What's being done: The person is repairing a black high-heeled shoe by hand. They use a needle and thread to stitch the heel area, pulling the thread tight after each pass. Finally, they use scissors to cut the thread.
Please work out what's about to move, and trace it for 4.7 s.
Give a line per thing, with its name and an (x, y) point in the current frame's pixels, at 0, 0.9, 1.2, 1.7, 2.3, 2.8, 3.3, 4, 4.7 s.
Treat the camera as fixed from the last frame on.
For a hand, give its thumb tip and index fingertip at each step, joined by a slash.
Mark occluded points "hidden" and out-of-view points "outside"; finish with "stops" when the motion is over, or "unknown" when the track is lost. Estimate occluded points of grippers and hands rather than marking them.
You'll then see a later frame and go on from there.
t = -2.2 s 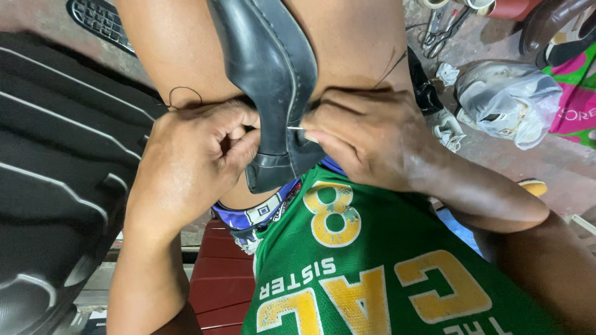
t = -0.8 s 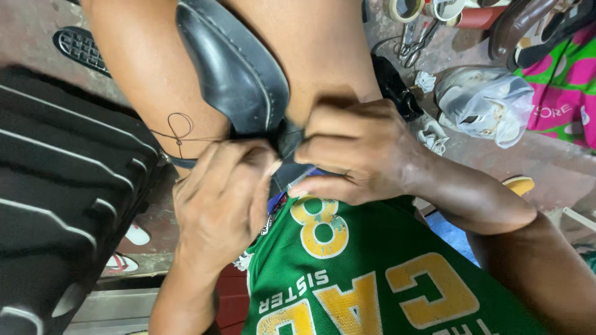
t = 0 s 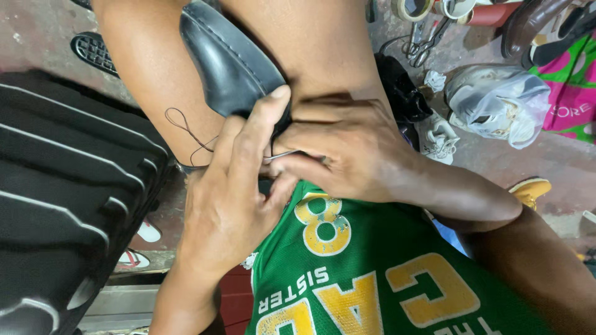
black high-heeled shoe: (244, 93) (240, 91) (237, 92) (252, 87) (254, 102) (251, 98) (253, 98) (254, 101) (253, 129)
stitching awl needle: (287, 154) hidden hidden (291, 146) (305, 150) (301, 142) (303, 121) (362, 127) hidden
black thread: (189, 133) (181, 131) (181, 130) (175, 108) (177, 121) (189, 142) (183, 99) (179, 93) (175, 118)
left hand: (298, 169)/(272, 86) (302, 167)/(257, 94) (306, 162)/(241, 83) (254, 161)/(233, 126) (243, 157)/(218, 142) (176, 149)/(141, 130) (250, 153)/(220, 154) (253, 151)/(243, 134) (247, 159)/(239, 156)
right hand: (289, 162)/(290, 144) (299, 125)/(308, 118) (426, 48)/(429, 28) (313, 141)/(300, 102) (269, 187)/(279, 112) (274, 188)/(278, 92) (306, 159)/(302, 102) (371, 118)/(367, 133) (321, 124)/(333, 141)

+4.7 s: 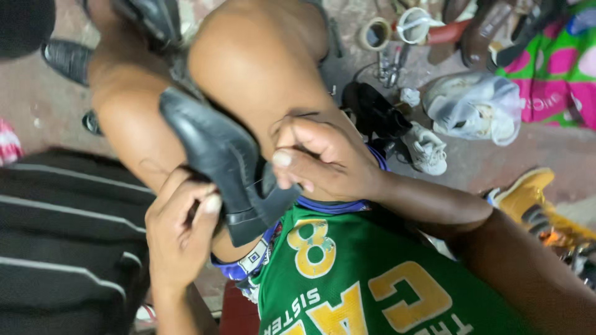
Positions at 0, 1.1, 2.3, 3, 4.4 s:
black high-heeled shoe: (225, 167) (158, 71) (291, 20) (297, 33) (308, 19)
black thread: (155, 170) hidden hidden (221, 43) (246, 43)
large metal scissors: (397, 65) (397, 65) (391, 71) (479, 50) (468, 101)
white strip of tape: hidden hidden hidden outside (354, 77)
left hand: (224, 195)/(216, 193) (152, 122)/(141, 123) (318, 160)/(290, 119) (362, 147)/(324, 135) (356, 136)/(336, 116)
right hand: (275, 156)/(289, 168) (378, 43)/(377, 47) (388, 78)/(383, 80) (504, 135)/(481, 128) (522, 170)/(559, 109)

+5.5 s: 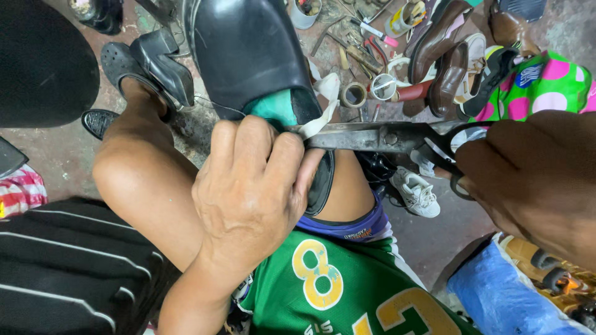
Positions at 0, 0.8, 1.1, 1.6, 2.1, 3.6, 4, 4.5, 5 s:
black high-heeled shoe: (261, 88) (276, 90) (270, 84) (285, 88) (285, 98) (257, 119) (237, 75) (218, 91) (222, 86)
black thread: (223, 107) (235, 105) (231, 105) (250, 128) (246, 135) (173, 127) hidden hidden hidden
large metal scissors: (396, 139) (411, 153) (429, 144) (450, 130) (421, 142) (349, 43) (319, 24) (276, 15) (268, 12)
white strip of tape: (321, 116) (327, 130) (328, 126) (335, 158) (330, 172) (235, 150) (221, 92) (203, 126) hidden
left hand: (315, 156)/(290, 154) (308, 169)/(326, 131) (321, 164)/(316, 151) (328, 179)/(316, 176) (325, 174)/(312, 180) (184, 184)/(157, 163) (103, 172)/(114, 187) (200, 122)/(184, 114) (167, 165)/(157, 172)
right hand: (465, 188)/(486, 183) (479, 209)/(485, 158) (475, 200)/(480, 144) (461, 197)/(476, 149) (476, 192)/(503, 145) (322, 69)/(293, 27) (277, 31)/(280, 4) (244, 50)/(246, 33) (238, 39)/(243, 24)

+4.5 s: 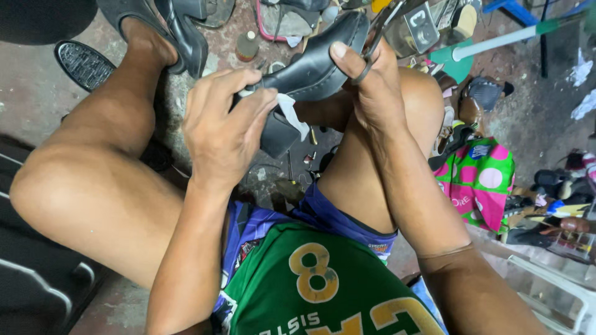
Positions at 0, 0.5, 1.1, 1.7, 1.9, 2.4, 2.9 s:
black high-heeled shoe: (303, 76) (288, 73) (220, 78) (297, 114) (305, 116) (302, 106) (299, 101)
large metal scissors: (380, 33) (369, 27) (306, 30) (416, 74) (433, 139) (313, 196) (307, 179)
left hand: (278, 99)/(274, 86) (205, 130)/(195, 134) (207, 108)/(193, 103) (260, 139)/(251, 139) (261, 139)/(250, 143) (254, 135)/(244, 137) (255, 139)/(245, 141)
right hand: (340, 50)/(338, 36) (332, 38)/(334, 27) (263, 50)/(279, 33) (370, 113)/(393, 77) (368, 205)/(381, 187) (341, 257)/(344, 243) (340, 237)/(346, 228)

